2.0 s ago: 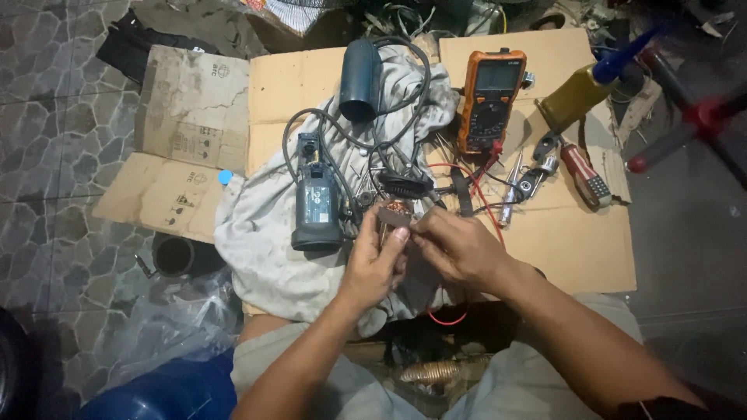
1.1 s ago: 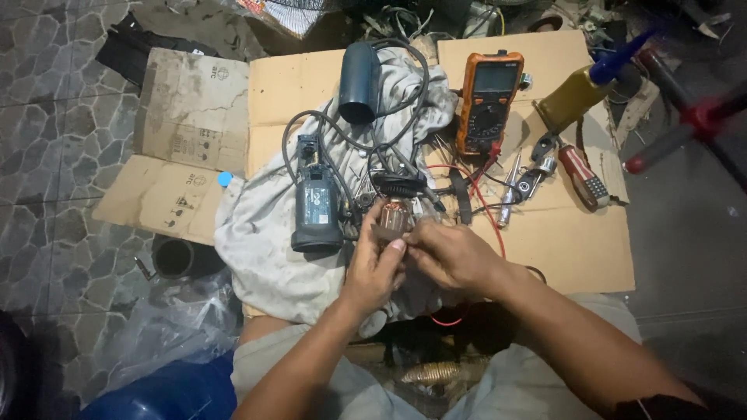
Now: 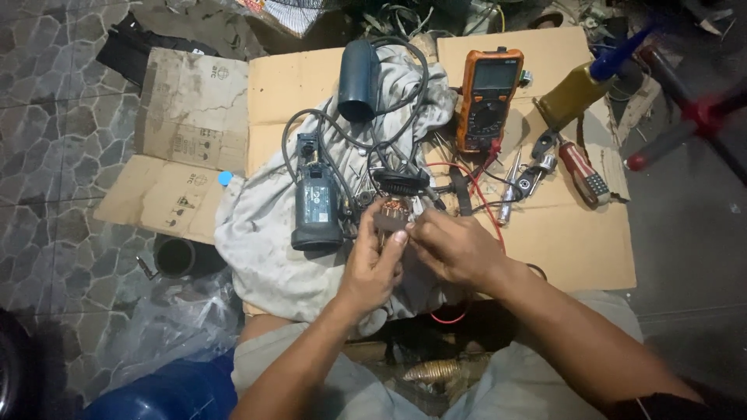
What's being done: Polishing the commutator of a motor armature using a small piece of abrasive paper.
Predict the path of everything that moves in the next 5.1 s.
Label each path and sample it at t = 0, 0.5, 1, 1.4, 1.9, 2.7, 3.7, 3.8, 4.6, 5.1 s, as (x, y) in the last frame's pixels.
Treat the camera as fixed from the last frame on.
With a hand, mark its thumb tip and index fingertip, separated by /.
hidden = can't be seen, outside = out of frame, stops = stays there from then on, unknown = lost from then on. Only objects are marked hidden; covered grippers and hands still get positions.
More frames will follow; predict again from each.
motor armature with copper windings and black fan: (393, 212) (392, 213) (393, 214) (392, 213) (391, 212) (386, 228) (384, 228) (385, 228) (393, 230) (392, 230)
small piece of brown abrasive paper: (392, 223) (392, 217) (392, 220) (391, 219) (389, 216) (433, 201) (406, 215) (406, 215) (401, 223) (400, 219)
left hand: (398, 241)/(392, 207) (399, 236)/(394, 211) (396, 231)/(390, 200) (398, 241)/(394, 209) (395, 233)/(391, 199) (382, 218)/(387, 210) stops
right hand: (414, 243)/(414, 238) (414, 240)/(417, 236) (409, 242)/(416, 239) (410, 243)/(417, 239) (409, 241)/(410, 234) (438, 220)/(437, 199) (429, 219)/(416, 211) (424, 223)/(417, 215) (414, 235)/(414, 228) (419, 235)/(416, 223)

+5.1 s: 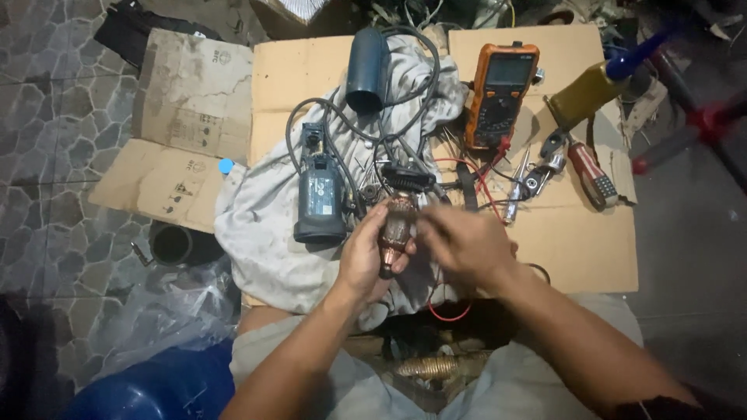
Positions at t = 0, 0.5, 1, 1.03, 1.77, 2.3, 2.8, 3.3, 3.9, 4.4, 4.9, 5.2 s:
left hand: (383, 211)/(402, 201) (383, 210)/(404, 204) (381, 211)/(402, 207) (381, 210)/(403, 206) (378, 209)/(395, 200) (381, 212)/(392, 196) stops
right hand: (424, 232)/(422, 220) (419, 233)/(418, 224) (415, 236)/(415, 229) (418, 233)/(417, 227) (421, 228)/(419, 220) (423, 217)/(424, 209) (425, 221)/(423, 211) (424, 222)/(422, 213) (421, 233)/(419, 224) (421, 232)/(418, 223) (417, 236)/(415, 225) (415, 238)/(413, 227)

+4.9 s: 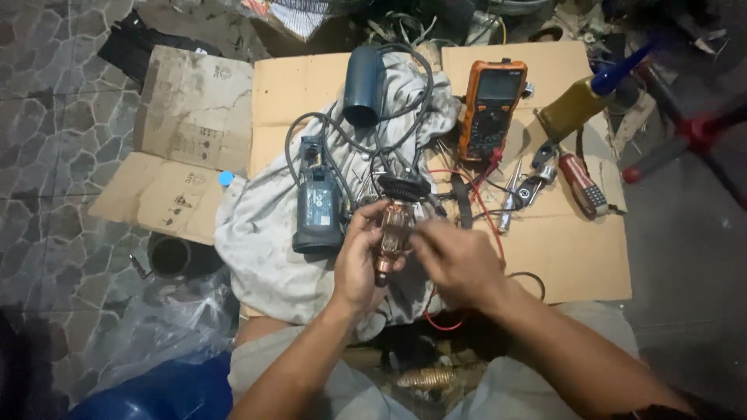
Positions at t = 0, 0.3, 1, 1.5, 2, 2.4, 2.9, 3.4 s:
motor armature with copper windings and black fan: (393, 231) (392, 230) (394, 219) (382, 182) (377, 180) (384, 184) (396, 203) (397, 212)
small piece of brown abrasive paper: (398, 232) (396, 235) (421, 207) (443, 189) (424, 216) (441, 219) stops
left hand: (377, 233)/(384, 207) (376, 233)/(384, 207) (384, 229)/(372, 197) (380, 178)/(383, 172) (368, 169)/(376, 163) (391, 176)/(388, 171) (403, 202)/(368, 193) (396, 198)/(387, 198)
right hand: (414, 244)/(412, 234) (412, 246)/(410, 236) (433, 223)/(431, 212) (456, 211)/(444, 184) (430, 249)/(429, 201) (447, 243)/(441, 211) (437, 256)/(437, 217) (448, 252)/(448, 228)

